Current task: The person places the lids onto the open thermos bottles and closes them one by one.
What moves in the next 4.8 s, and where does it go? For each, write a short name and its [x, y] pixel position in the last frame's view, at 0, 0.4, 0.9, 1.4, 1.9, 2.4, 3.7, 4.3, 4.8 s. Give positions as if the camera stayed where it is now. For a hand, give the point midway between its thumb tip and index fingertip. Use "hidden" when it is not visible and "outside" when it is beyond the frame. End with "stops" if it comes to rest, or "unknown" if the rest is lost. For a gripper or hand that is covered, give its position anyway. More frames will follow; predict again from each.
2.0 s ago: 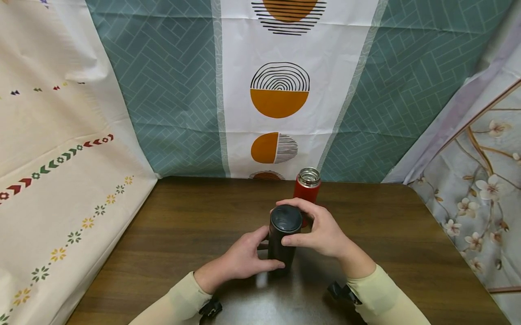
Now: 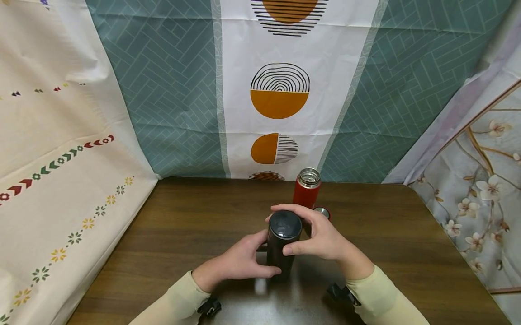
black thermos lid: [285, 226] [285, 225] [283, 220] [282, 217] [282, 215] [280, 217] [283, 225] [283, 217] [282, 216]
left hand: [280, 254] [281, 254] [281, 250] [280, 246] [280, 243] [280, 246] [281, 253] [280, 245] [281, 243]
right hand: [275, 230] [275, 229] [274, 223] [272, 218] [272, 216] [272, 218] [273, 229] [272, 219] [272, 215]

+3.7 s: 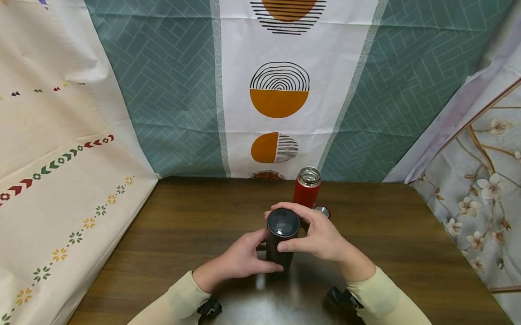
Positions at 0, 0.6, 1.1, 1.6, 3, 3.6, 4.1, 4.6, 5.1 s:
right hand: [273, 228] [272, 218] [272, 215] [274, 215] [272, 229] [272, 227] [271, 225] [271, 218] [271, 215]

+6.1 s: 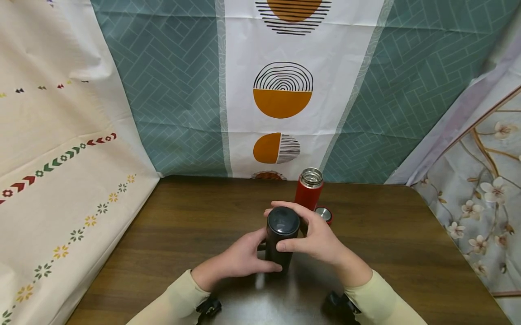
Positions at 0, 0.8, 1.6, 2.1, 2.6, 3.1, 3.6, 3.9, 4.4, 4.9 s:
black thermos bottle: [279, 255] [279, 253] [279, 249] [278, 249] [276, 245] [270, 232] [263, 217] [261, 212] [259, 207] [257, 204]
black thermos lid: [283, 222] [283, 221] [283, 217] [282, 216] [280, 213] [273, 200] [265, 188] [263, 183] [260, 178] [259, 175]
left hand: [282, 250] [282, 249] [283, 245] [282, 244] [279, 241] [271, 231] [265, 217] [263, 212] [260, 207] [259, 204]
right hand: [272, 224] [273, 224] [272, 218] [272, 218] [269, 214] [263, 201] [255, 189] [253, 184] [251, 180] [250, 176]

